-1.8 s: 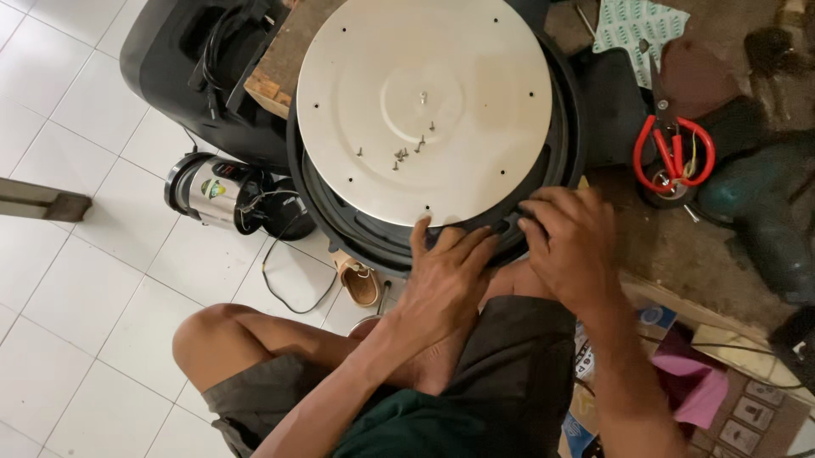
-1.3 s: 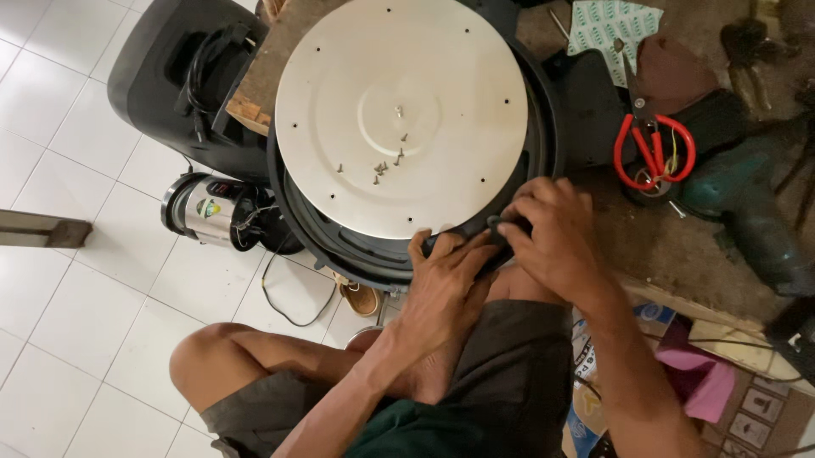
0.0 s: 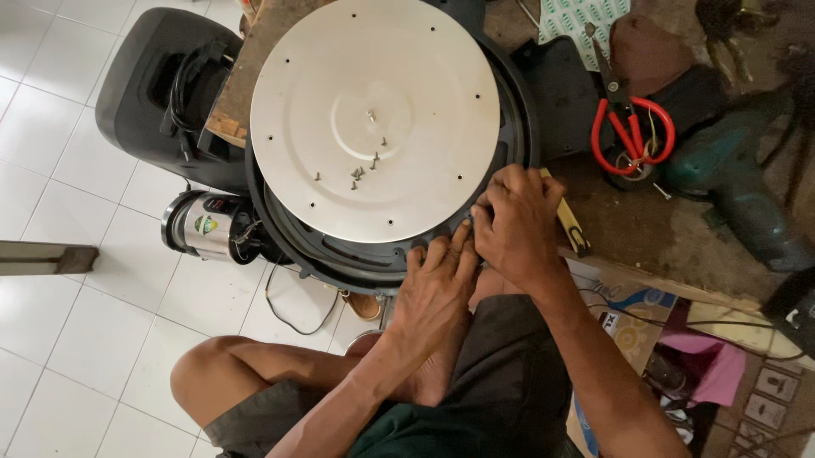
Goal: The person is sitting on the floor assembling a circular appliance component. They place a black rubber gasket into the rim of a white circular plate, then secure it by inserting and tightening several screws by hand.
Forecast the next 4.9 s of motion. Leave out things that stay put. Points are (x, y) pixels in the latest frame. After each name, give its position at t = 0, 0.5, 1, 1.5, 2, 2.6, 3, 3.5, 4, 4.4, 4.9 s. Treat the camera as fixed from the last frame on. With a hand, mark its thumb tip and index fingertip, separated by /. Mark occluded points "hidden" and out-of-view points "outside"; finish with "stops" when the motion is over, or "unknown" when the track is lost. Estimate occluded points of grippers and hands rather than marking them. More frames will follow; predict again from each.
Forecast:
white round metal plate: (373, 117) (373, 117) (373, 117) (373, 117) (373, 117) (380, 119) (381, 116) (373, 123) (338, 157) (328, 163) (328, 165)
left hand: (474, 267)/(474, 242) (466, 264)/(468, 239) (467, 267)/(469, 238) (478, 210)/(478, 170) (250, 147)/(224, 128) (271, 167)/(253, 144) (341, 278)/(349, 262) (372, 294)/(370, 286) (370, 306)/(375, 282) (371, 293)/(376, 270) (447, 195)/(456, 178)
right hand: (475, 201)/(485, 209) (473, 212)/(476, 208) (484, 200)/(486, 206) (510, 155)/(521, 128) (457, 141)/(458, 129) (377, 123)/(384, 113) (381, 119)/(384, 112) (374, 123)/(377, 119) (351, 153)/(347, 160) (329, 167)/(334, 160) (512, 137)/(515, 113)

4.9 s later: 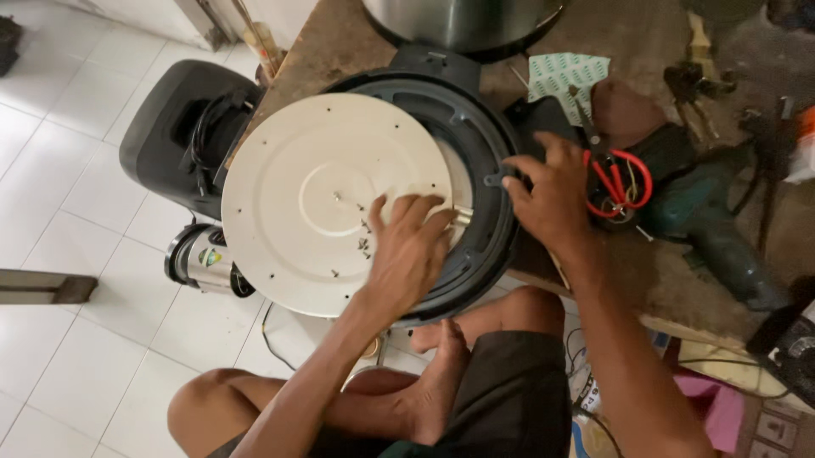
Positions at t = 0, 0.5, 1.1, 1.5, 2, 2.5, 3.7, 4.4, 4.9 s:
white round metal plate: (337, 204) (337, 204) (337, 204) (337, 204) (340, 204) (343, 203) (342, 206) (378, 184) (395, 189)
left hand: (447, 232)/(455, 218) (477, 182)/(472, 177) (482, 187)/(478, 185) (481, 186)/(477, 178) (449, 161)/(449, 150) (441, 151)/(440, 121) (264, 275)/(244, 257) (284, 241)/(263, 217) (290, 258)/(266, 233)
right hand: (506, 182)/(508, 161) (499, 180)/(498, 174) (499, 176)/(498, 174) (501, 178)/(501, 172) (504, 157)/(508, 146) (485, 141)/(483, 127) (336, 204)/(334, 191) (372, 178)/(381, 173) (394, 184)/(401, 181)

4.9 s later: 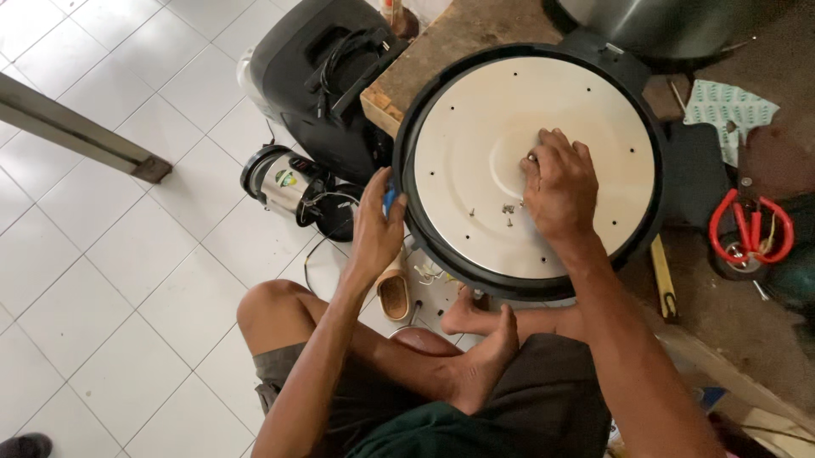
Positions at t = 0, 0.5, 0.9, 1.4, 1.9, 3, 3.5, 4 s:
white round metal plate: (534, 164) (538, 162) (535, 164) (557, 161) (558, 165) (532, 170) stops
left hand: (402, 198)/(388, 168) (457, 274)/(459, 259) (470, 282)/(472, 272) (457, 283)/(468, 269) (454, 255)/(437, 206) (447, 246)/(434, 220) (445, 243)/(433, 219) (442, 240)/(430, 215)
right hand: (523, 161)/(532, 160) (525, 160)/(539, 157) (525, 160)/(538, 159) (545, 158)/(558, 157) (550, 160)/(560, 161) (528, 166)/(536, 167) (525, 164)/(532, 164) (520, 166)/(534, 161)

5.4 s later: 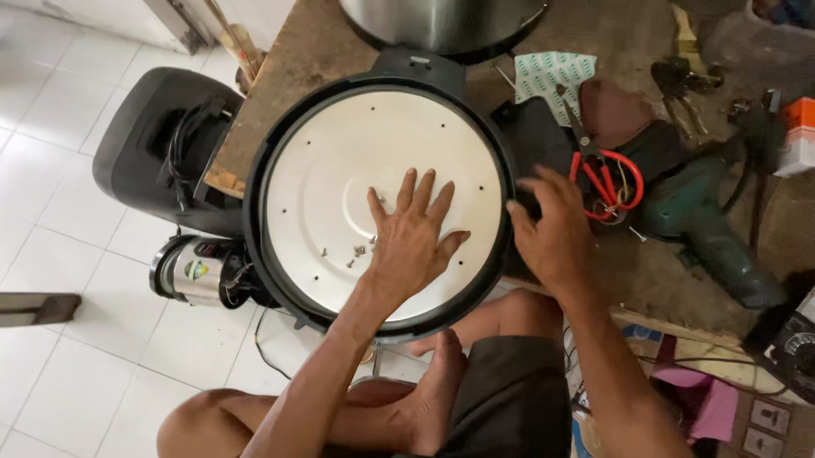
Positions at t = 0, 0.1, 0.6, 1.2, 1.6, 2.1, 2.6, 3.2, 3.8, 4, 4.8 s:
left hand: (465, 233)/(453, 186) (476, 233)/(461, 184) (493, 247)/(476, 193) (488, 244)/(476, 193) (478, 256)/(471, 205) (462, 288)/(474, 251) (479, 259)/(480, 218) (474, 259)/(477, 215) (438, 205)/(425, 145) (435, 202)/(425, 145) (323, 192)/(305, 151)
right hand: (510, 204)/(521, 184) (507, 188)/(519, 169) (483, 140)/(501, 122) (500, 175)/(493, 172) (511, 239)/(501, 233) (515, 263)/(491, 255) (513, 266)/(492, 252) (488, 220)/(486, 194) (458, 180)/(459, 148) (454, 181)/(450, 148) (378, 203)/(382, 207)

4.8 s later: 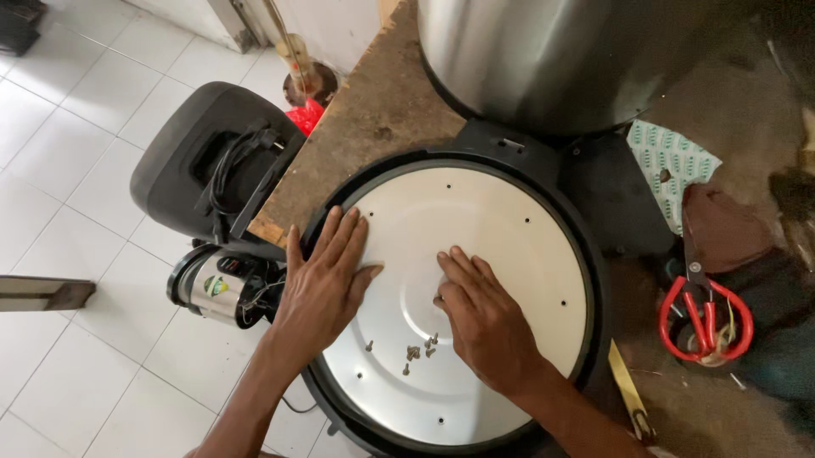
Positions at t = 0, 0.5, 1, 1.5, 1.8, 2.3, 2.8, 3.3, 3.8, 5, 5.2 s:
left hand: (378, 269)/(366, 221) (372, 277)/(362, 226) (371, 277)/(364, 229) (326, 233)/(329, 222) (331, 228)/(325, 226) (312, 239)/(308, 229) (300, 303)/(295, 317) (280, 322)/(282, 310) (318, 344)/(306, 334) (313, 307)/(307, 281) (312, 302)/(299, 288)
right hand: (440, 297)/(444, 301) (447, 292)/(444, 300) (445, 291)/(443, 296) (433, 299)/(436, 291) (437, 295)/(438, 292) (438, 291)/(439, 288) (436, 294)/(440, 292) (432, 295)/(445, 293) (438, 288)/(448, 285) (405, 336)/(420, 330) (348, 404)/(366, 393)

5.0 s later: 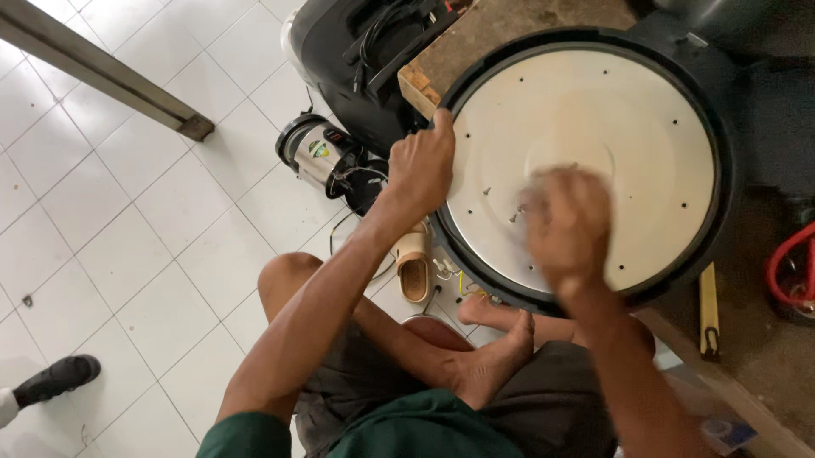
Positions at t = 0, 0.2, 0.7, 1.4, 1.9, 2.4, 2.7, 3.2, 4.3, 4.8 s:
left hand: (436, 153)/(439, 128) (439, 147)/(433, 130) (439, 155)/(438, 140) (433, 199)/(441, 169) (420, 221)/(416, 186) (480, 232)/(476, 194) (414, 229)/(436, 184) (416, 224)/(428, 187) (432, 165)/(427, 166) (427, 160)/(418, 177)
right hand: (521, 187)/(537, 185) (447, 234)/(463, 233) (455, 233)/(470, 237) (464, 234)/(472, 229) (548, 243)/(550, 243) (634, 256)/(640, 251) (713, 288)/(714, 281) (641, 279)/(643, 270) (459, 262)/(462, 248) (450, 241)/(458, 242)

